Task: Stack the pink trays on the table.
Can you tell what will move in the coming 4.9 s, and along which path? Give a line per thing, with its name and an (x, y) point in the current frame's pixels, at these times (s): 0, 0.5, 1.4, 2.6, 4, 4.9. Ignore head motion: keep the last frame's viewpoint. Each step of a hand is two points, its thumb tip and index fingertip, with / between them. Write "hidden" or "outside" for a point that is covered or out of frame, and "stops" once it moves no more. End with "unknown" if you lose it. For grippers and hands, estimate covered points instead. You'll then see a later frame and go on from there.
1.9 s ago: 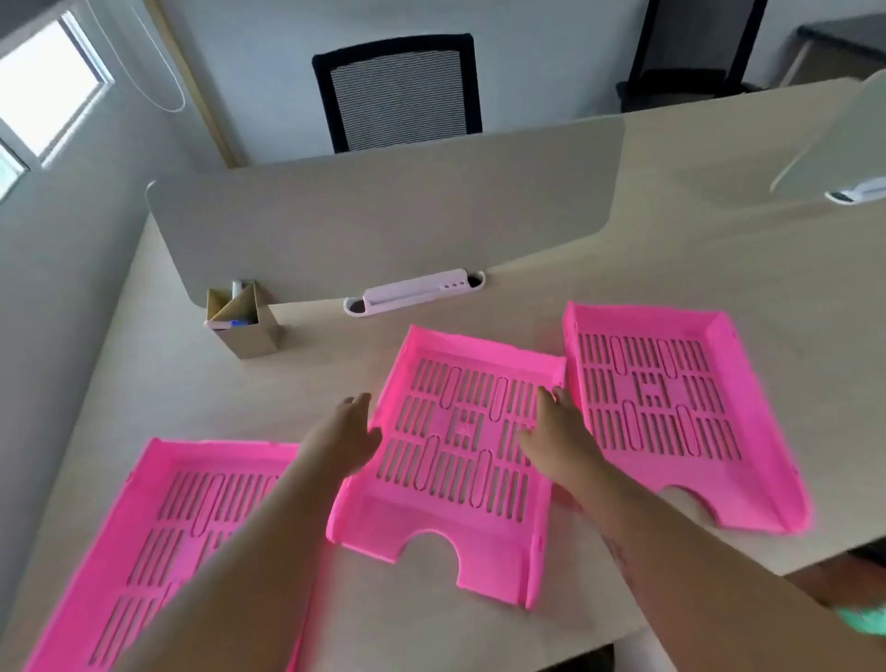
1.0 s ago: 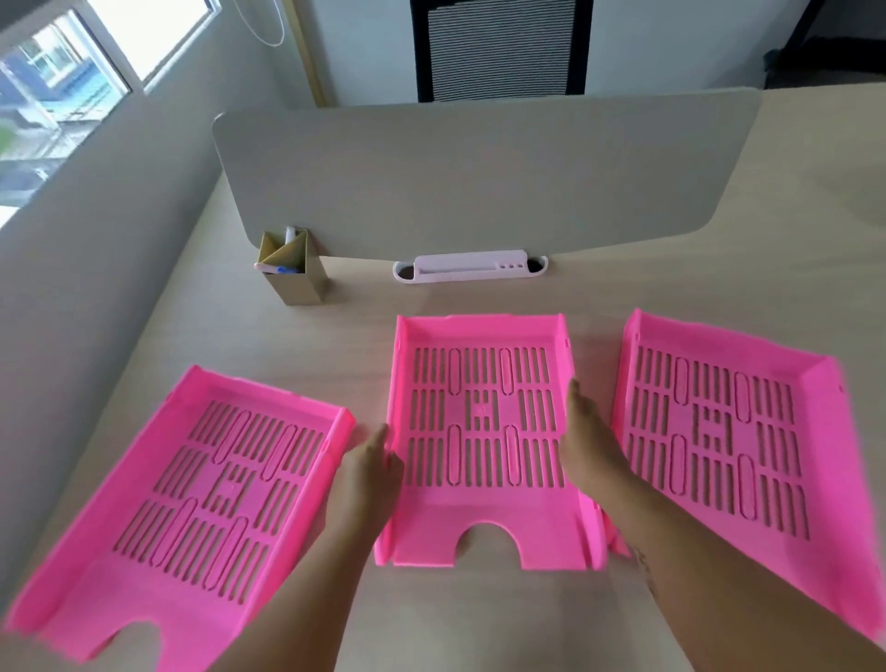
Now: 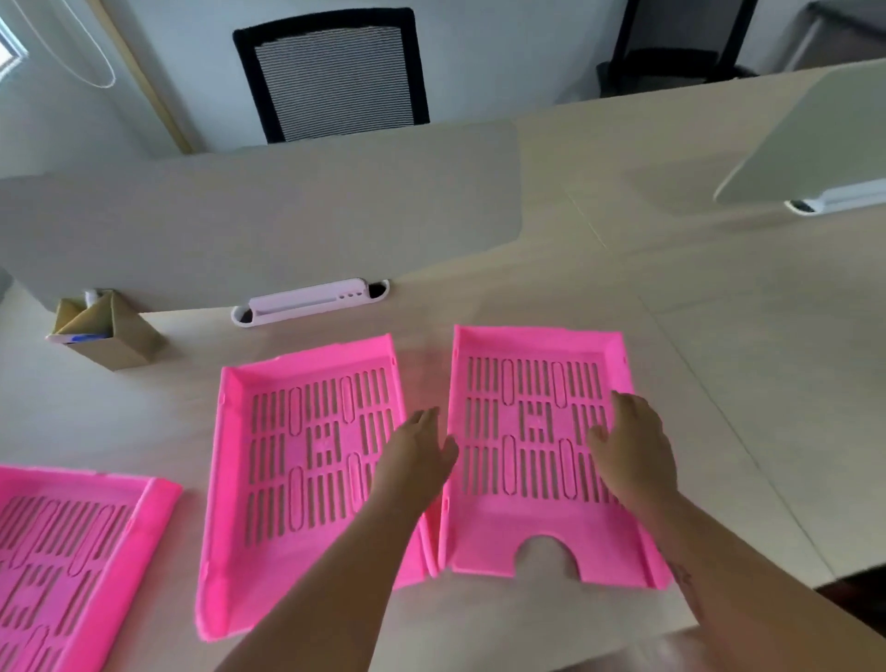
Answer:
pink plastic letter tray: (540, 441) (541, 408) (311, 458) (304, 437) (294, 495) (294, 495)
pink plastic letter tray: (35, 582) (35, 582) (35, 582) (35, 582) (62, 600) (147, 411)
left hand: (447, 433)/(435, 403) (438, 414)/(436, 401) (180, 496)/(191, 479) (185, 475)/(224, 480) outside outside
right hand: (598, 426)/(610, 405) (648, 403)/(645, 382) (403, 441)/(410, 418) (398, 413)/(401, 404) (54, 646)/(69, 641) (197, 447)/(199, 412)

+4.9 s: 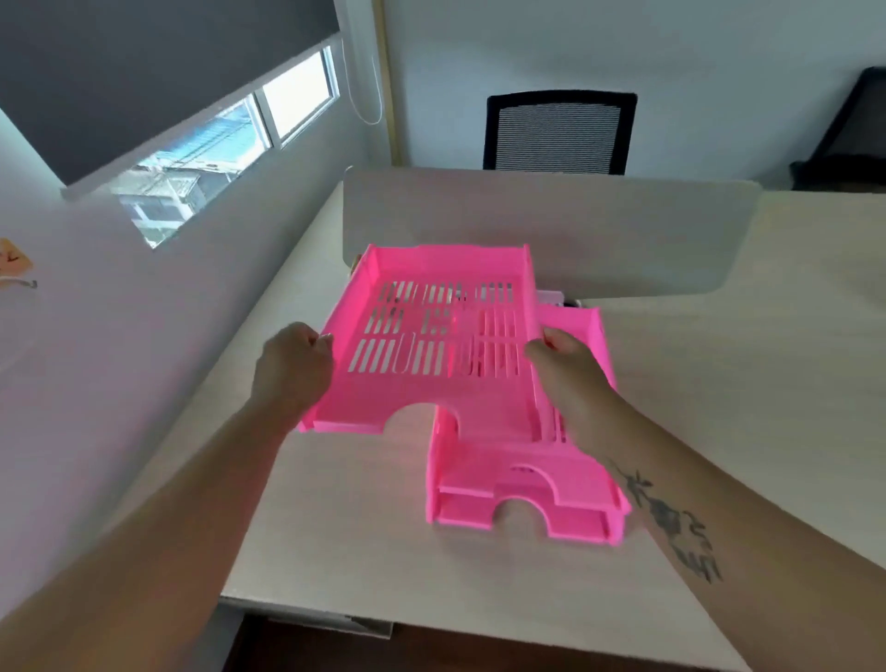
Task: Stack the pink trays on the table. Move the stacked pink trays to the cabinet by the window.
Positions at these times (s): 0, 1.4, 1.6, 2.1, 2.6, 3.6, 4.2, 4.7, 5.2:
pink plastic letter tray: (523, 496) (523, 496) (523, 496) (523, 496) (522, 492) (496, 423) outside hidden hidden
pink plastic letter tray: (533, 436) (533, 436) (533, 436) (533, 436) (527, 463) (487, 383) outside hidden hidden
pink plastic letter tray: (432, 335) (531, 357) (530, 353) (534, 361) (533, 363) (457, 279) outside hidden hidden
left hand: (322, 332)/(320, 354) (443, 378)/(445, 381) (449, 379)/(450, 388) (450, 422)/(459, 405) (457, 429)/(461, 436) (384, 390)/(407, 403) unknown
right hand: (532, 348)/(520, 331) (622, 401)/(620, 364) (625, 397)/(623, 358) (615, 416)/(619, 384) (612, 442)/(596, 447) (593, 314)/(553, 326) (216, 621)/(183, 660) unknown

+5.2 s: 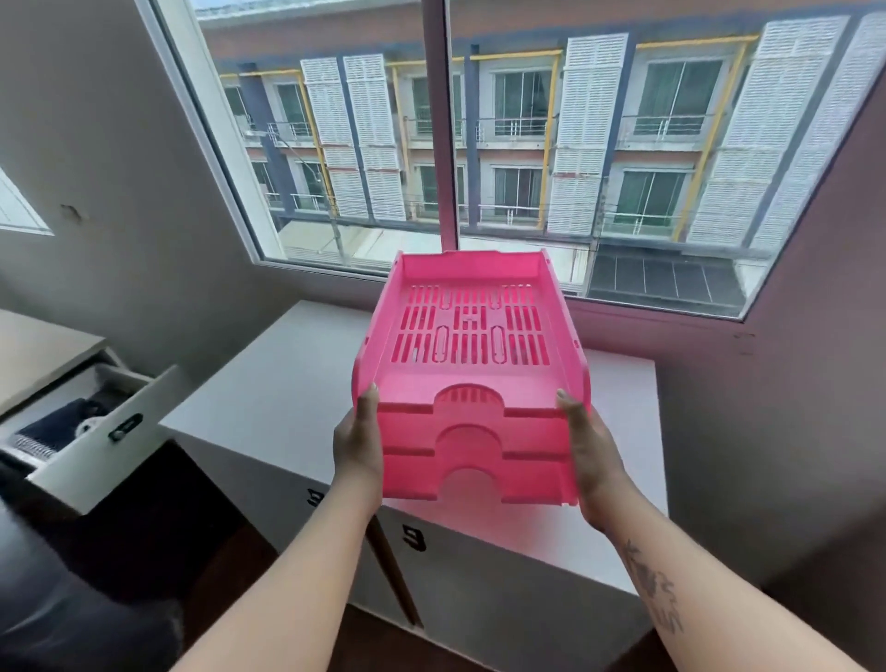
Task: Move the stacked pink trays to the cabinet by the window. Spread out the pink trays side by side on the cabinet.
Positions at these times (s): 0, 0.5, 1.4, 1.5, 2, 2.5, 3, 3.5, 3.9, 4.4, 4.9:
pink plastic letter tray: (469, 423) (473, 373) (473, 373) (473, 373) (473, 373) (473, 373) (473, 381) (459, 370) (444, 357) (511, 370) (606, 419)
pink plastic letter tray: (469, 330) (459, 340) (287, 336) (279, 343) (289, 367) (285, 361) stops
left hand: (373, 378)/(398, 399) (372, 367)/(380, 367) (169, 358)/(181, 351) (164, 366)/(181, 354) (186, 389)/(197, 378) (208, 348)/(202, 336) (388, 348)/(384, 343) (373, 346)/(379, 354) (364, 331)/(369, 342) (426, 336)/(418, 340) (518, 388)/(511, 384)
right hand: (560, 389)/(541, 389) (528, 342)/(553, 330) (337, 340)/(346, 306) (323, 351)/(325, 324) (319, 388)/(326, 356) (322, 345)/(341, 321) (509, 349)/(524, 333) (521, 393)/(536, 344) (493, 380)/(515, 344) (585, 417)/(601, 383) (725, 475)/(717, 427)

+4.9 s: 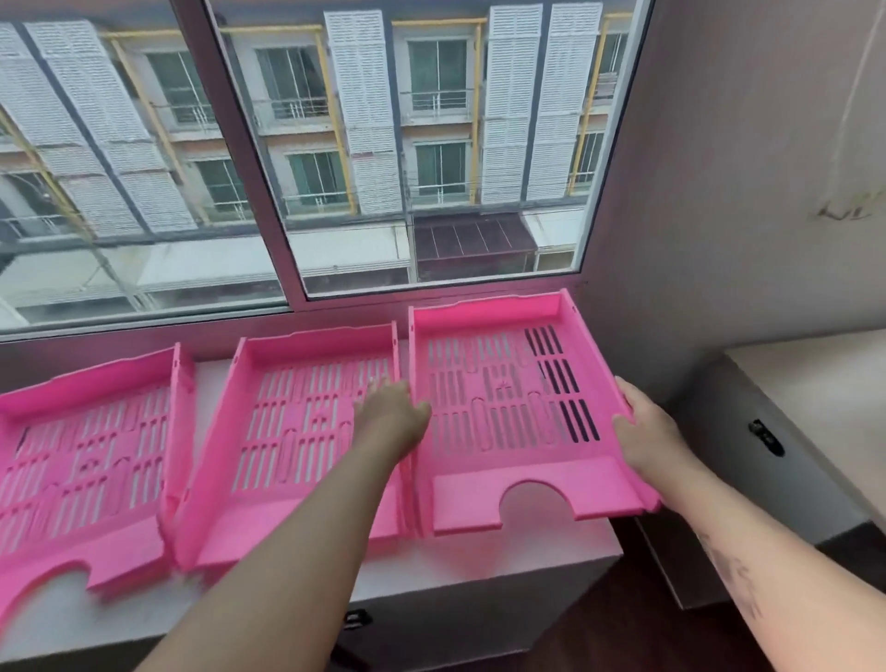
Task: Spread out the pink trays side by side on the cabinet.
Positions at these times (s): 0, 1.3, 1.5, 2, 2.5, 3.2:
pink plastic letter tray: (313, 432) (313, 432) (313, 432) (313, 432) (313, 432) (298, 417)
pink plastic letter tray: (508, 402) (471, 396) (472, 393) (468, 386) (446, 391) (434, 394)
pink plastic letter tray: (83, 468) (83, 468) (83, 468) (83, 468) (83, 468) (100, 442)
left hand: (419, 403)/(407, 399) (403, 419)/(371, 398) (420, 459)/(373, 404) (410, 439)/(371, 400) (191, 463)/(133, 438) (185, 473)/(169, 437)
right hand: (625, 421)/(603, 378) (530, 417)/(549, 369) (447, 473)/(456, 425) (446, 455)/(452, 416) (351, 447)/(381, 400) (371, 452)/(396, 409)

